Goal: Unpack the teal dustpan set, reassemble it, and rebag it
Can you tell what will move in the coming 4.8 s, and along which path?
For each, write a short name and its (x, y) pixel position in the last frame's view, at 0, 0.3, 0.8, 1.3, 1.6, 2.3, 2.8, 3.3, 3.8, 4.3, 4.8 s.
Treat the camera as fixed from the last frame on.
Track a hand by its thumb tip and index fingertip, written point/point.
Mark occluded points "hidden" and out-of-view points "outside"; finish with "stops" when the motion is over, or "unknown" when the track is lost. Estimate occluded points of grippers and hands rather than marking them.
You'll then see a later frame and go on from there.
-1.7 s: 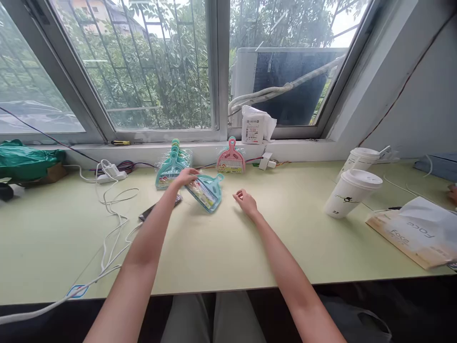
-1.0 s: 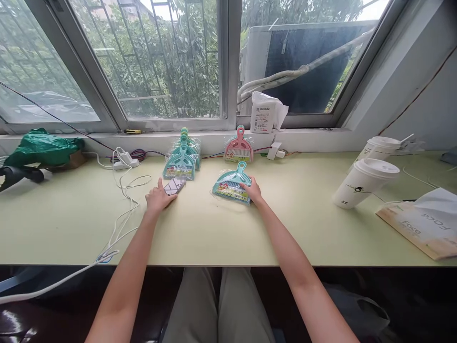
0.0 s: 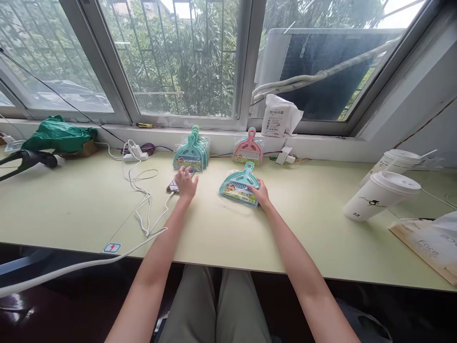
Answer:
teal dustpan: (241, 186) (241, 185) (224, 170) (235, 179) (249, 174) (224, 179) (232, 185) (234, 189) (221, 182) (226, 196) (246, 195)
teal hand brush: (242, 184) (242, 183) (223, 168) (234, 178) (248, 172) (224, 180) (233, 186) (238, 187) (251, 190) (268, 200) (243, 195)
colorful label card: (239, 193) (240, 197) (231, 178) (243, 189) (255, 182) (256, 178) (316, 200) stops
clear plastic bag: (240, 188) (241, 188) (224, 171) (229, 177) (184, 164) (180, 177) stops
left hand: (199, 175)/(191, 167) (232, 184)/(229, 177) (220, 177)/(216, 171) (220, 176)/(221, 178) (170, 177)/(171, 172) (218, 176)/(218, 178) (227, 181)/(229, 179) (232, 187)/(233, 177) (206, 175)/(210, 181) (213, 184)/(211, 188) (233, 193)/(230, 198)
right hand: (247, 184)/(254, 179) (247, 182)/(254, 170) (233, 185)/(231, 192) (244, 184)/(249, 180) (256, 181)/(260, 179) (262, 174)/(257, 182) (247, 178)/(244, 176) (242, 181)/(239, 181) (259, 173)/(256, 178) (263, 190)/(268, 189) (241, 191)/(242, 191)

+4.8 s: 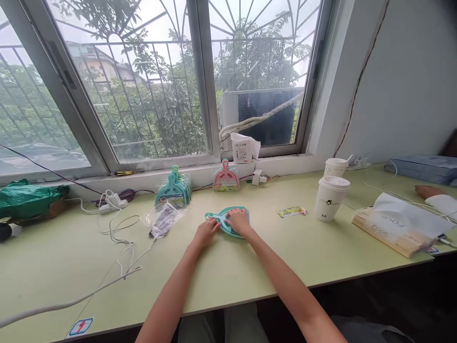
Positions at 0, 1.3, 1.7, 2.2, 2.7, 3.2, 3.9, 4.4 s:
teal dustpan: (231, 221) (234, 231) (221, 213) (208, 210) (205, 211) (208, 211) (214, 210) (216, 208)
teal hand brush: (229, 222) (231, 229) (221, 213) (207, 209) (205, 210) (207, 210) (210, 208) (213, 206)
colorful label card: (292, 212) (292, 212) (292, 212) (248, 204) (243, 212) (235, 203) (218, 214) (221, 213)
left hand: (219, 223)/(217, 229) (213, 219)/(208, 203) (217, 216)/(213, 207) (204, 213)/(201, 208) (201, 212)/(198, 207) (202, 212)/(200, 208) (210, 212)/(209, 208) (214, 215)/(211, 209)
right hand: (227, 218)/(227, 218) (225, 223)/(226, 221) (237, 204)/(235, 202) (242, 211)/(239, 208) (243, 212)/(244, 212) (238, 202)/(236, 198) (215, 219)/(213, 209) (225, 209)/(226, 205)

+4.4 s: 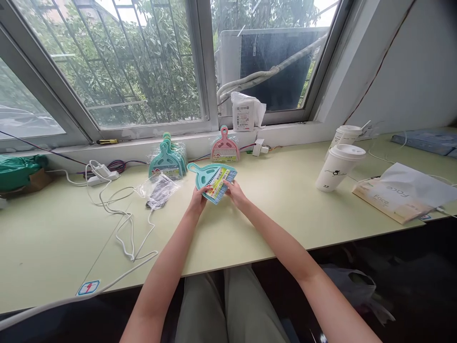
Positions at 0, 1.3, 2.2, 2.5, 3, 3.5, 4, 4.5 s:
teal dustpan: (214, 180) (218, 178) (217, 186) (217, 184) (216, 178) (217, 176) (217, 171) (219, 168)
teal hand brush: (211, 177) (216, 175) (214, 183) (214, 182) (213, 175) (214, 173) (215, 168) (216, 165)
colorful label card: (219, 185) (223, 182) (222, 188) (220, 188) (222, 182) (222, 180) (223, 178) (224, 175)
clear plastic bag: (161, 191) (167, 191) (182, 182) (193, 174) (195, 164) (203, 164) (212, 165) (216, 165)
left hand: (212, 187)/(209, 180) (196, 189)/(196, 189) (190, 185)/(194, 182) (204, 184)/(205, 183) (191, 174)/(196, 172) (205, 179)/(209, 175) (208, 176)/(212, 171) (216, 179)/(213, 172)

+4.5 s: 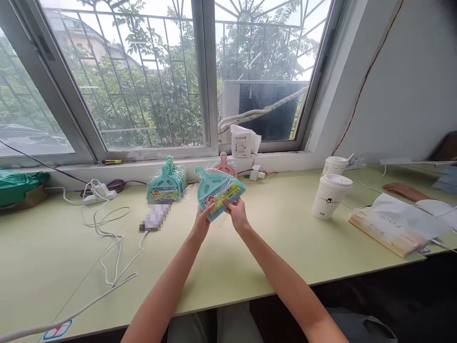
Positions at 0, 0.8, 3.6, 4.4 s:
teal dustpan: (218, 191) (220, 196) (206, 199) (214, 194)
teal hand brush: (216, 189) (218, 193) (205, 196) (212, 191)
colorful label card: (222, 199) (222, 207) (211, 207) (217, 202)
clear plastic bag: (216, 189) (219, 195) (206, 199) (214, 195)
right hand: (222, 198)/(227, 195) (234, 193)/(236, 195) (216, 207)/(217, 203) (220, 205)/(222, 200)

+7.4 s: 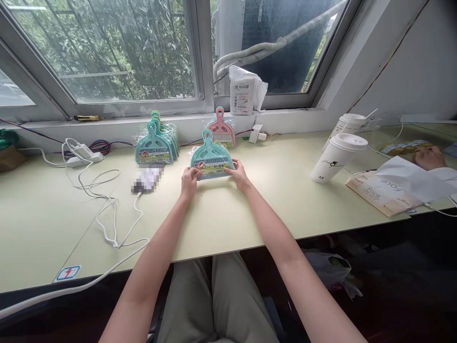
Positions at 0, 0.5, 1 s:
teal dustpan: (211, 159) (216, 156) (218, 134)
teal hand brush: (211, 156) (216, 152) (218, 131)
colorful label card: (212, 168) (217, 163) (218, 142)
clear plastic bag: (211, 159) (216, 156) (218, 135)
left hand: (199, 172)/(199, 169) (204, 167)/(203, 165) (206, 146)/(203, 136)
right hand: (224, 168)/(230, 161) (231, 163)/(233, 159) (230, 142)/(232, 136)

